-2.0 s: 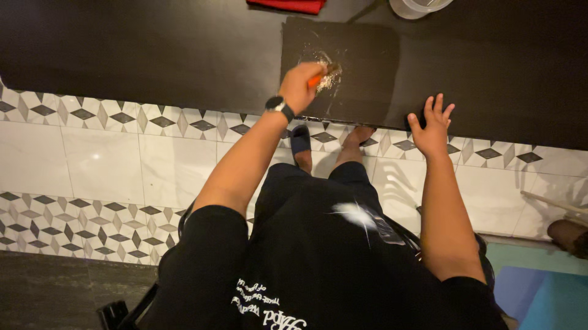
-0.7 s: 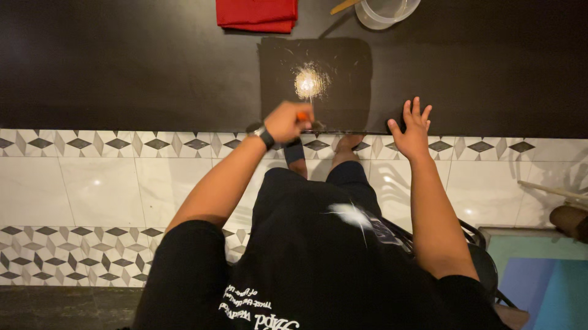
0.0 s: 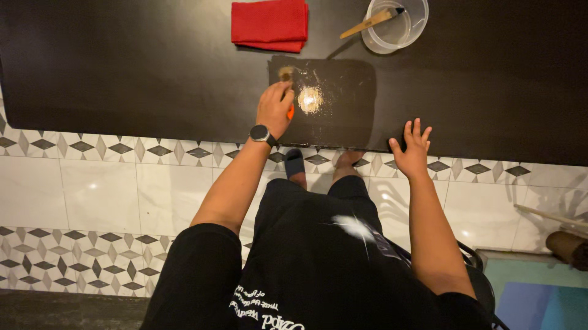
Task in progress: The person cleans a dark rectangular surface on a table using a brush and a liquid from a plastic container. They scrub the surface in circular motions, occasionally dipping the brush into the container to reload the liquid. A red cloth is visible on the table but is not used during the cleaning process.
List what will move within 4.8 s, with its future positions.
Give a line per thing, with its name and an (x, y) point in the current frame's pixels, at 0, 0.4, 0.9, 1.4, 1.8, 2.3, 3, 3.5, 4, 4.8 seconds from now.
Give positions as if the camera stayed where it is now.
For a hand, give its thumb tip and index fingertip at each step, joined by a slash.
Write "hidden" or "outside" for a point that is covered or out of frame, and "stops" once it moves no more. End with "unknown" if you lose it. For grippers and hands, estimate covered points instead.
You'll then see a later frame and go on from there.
orange-handled paintbrush: (288, 93) (292, 87) (311, 89) (334, 90) (349, 125) (321, 90) (340, 87) (338, 135) (338, 115) (351, 119)
left hand: (289, 102)/(291, 93) (295, 101)/(297, 92) (313, 101)/(316, 93) (333, 103)/(339, 94) (346, 132)/(349, 124) (315, 101)/(327, 92) (338, 93)/(343, 87) (341, 140)/(342, 140) (332, 121)/(340, 117) (348, 123)/(354, 119)

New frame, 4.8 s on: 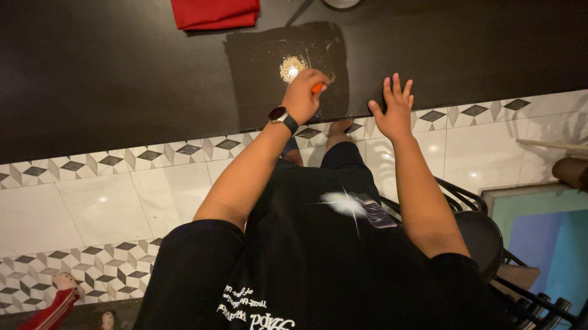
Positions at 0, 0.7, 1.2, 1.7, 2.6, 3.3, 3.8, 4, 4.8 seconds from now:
orange-handled paintbrush: (323, 83) (337, 103) (342, 115) (330, 60) (308, 63) (275, 63) (247, 67) (246, 67) (285, 61)
left hand: (321, 89)/(327, 84) (340, 103)/(341, 101) (336, 124)/(344, 119) (323, 69)/(332, 60) (310, 74)/(314, 62) (279, 75)/(281, 64) (252, 79)/(253, 68) (249, 79)/(252, 68) (288, 73)/(291, 64)

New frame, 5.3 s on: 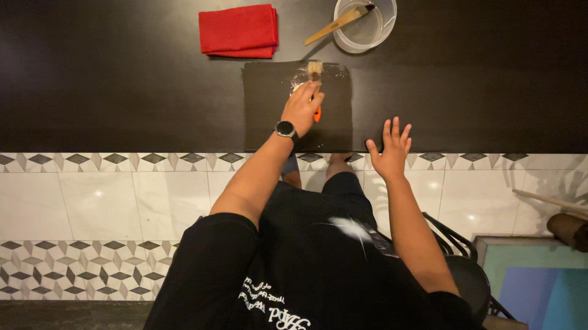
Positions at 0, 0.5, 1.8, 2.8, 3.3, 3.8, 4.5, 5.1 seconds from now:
orange-handled paintbrush: (316, 91) (337, 94) (328, 120) (299, 147) (297, 107) (283, 84) (281, 99) (302, 110)
left hand: (316, 104)/(321, 94) (335, 108)/(342, 98) (327, 124)/(333, 120) (294, 157)/(303, 149) (293, 120)/(304, 109) (279, 94)/(286, 82) (278, 118)/(287, 104) (297, 122)/(306, 114)
right hand: (368, 142)/(388, 121) (368, 143)/(386, 121) (371, 143)/(390, 123) (367, 138)/(383, 117) (363, 122)/(376, 113) (365, 123)/(378, 106) stops

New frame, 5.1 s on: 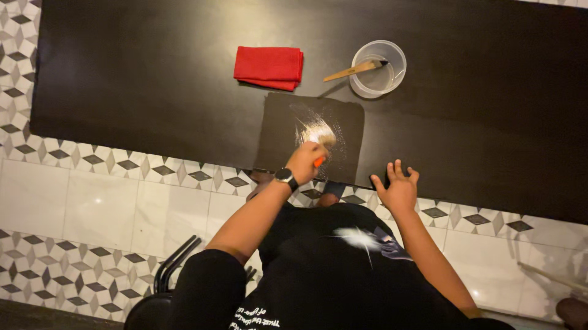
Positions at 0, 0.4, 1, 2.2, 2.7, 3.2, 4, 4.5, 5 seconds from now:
orange-handled paintbrush: (322, 152) (308, 138) (311, 156) (275, 130) (273, 135) (326, 135) (321, 123) (286, 114) (311, 115)
left hand: (315, 162)/(324, 157) (310, 143)/(315, 138) (306, 164)/(314, 161) (271, 135)/(279, 131) (269, 141)/(277, 136) (319, 141)/(329, 135) (319, 137)/(323, 125) (289, 122)/(289, 116) (316, 124)/(316, 120)

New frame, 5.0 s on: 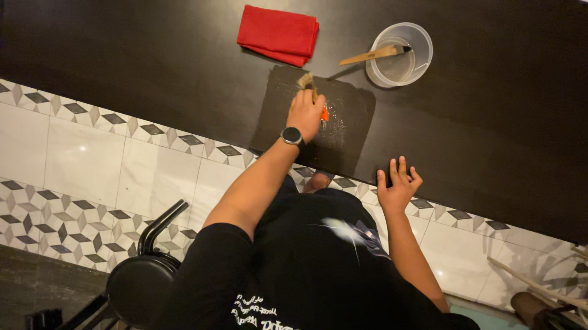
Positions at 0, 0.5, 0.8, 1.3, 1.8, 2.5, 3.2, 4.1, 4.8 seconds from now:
orange-handled paintbrush: (315, 97) (340, 105) (352, 108) (367, 110) (374, 118) (309, 131) (285, 113) (300, 145) (308, 121)
left hand: (318, 107)/(319, 103) (340, 115)/(344, 109) (352, 117)/(355, 112) (368, 121)/(372, 114) (372, 133)/(378, 121) (305, 141)/(311, 137) (282, 122)/(288, 114) (292, 148)/(303, 144) (300, 134)/(310, 126)
right hand: (380, 172)/(392, 162) (381, 173)/(393, 162) (381, 173)/(393, 162) (382, 173)/(394, 161) (380, 173)/(393, 161) (377, 169)/(388, 156) (314, 111)/(315, 108) (300, 99)/(301, 92) (351, 160)/(352, 154)

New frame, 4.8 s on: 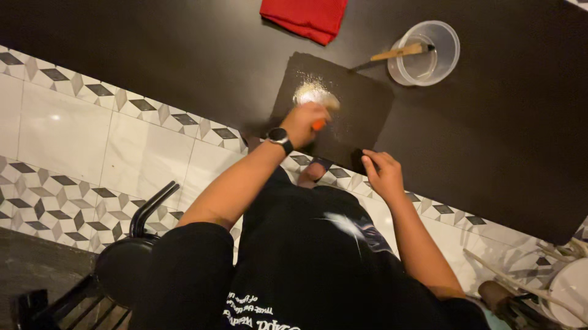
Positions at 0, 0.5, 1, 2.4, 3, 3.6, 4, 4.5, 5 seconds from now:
orange-handled paintbrush: (324, 115) (345, 143) (345, 127) (298, 131) (279, 150) (287, 151) (320, 95) (325, 103) (311, 130)
left hand: (314, 127)/(327, 120) (341, 142)/(355, 127) (236, 84)/(226, 70) (229, 87)/(217, 70) stops
right hand: (364, 158)/(365, 152) (346, 150)/(351, 138) (341, 130)/(348, 124) (297, 130)/(298, 129) (282, 162)/(279, 154) (287, 160)/(285, 152) (318, 107)/(318, 102) (327, 108)/(328, 103) (316, 134)/(316, 130)

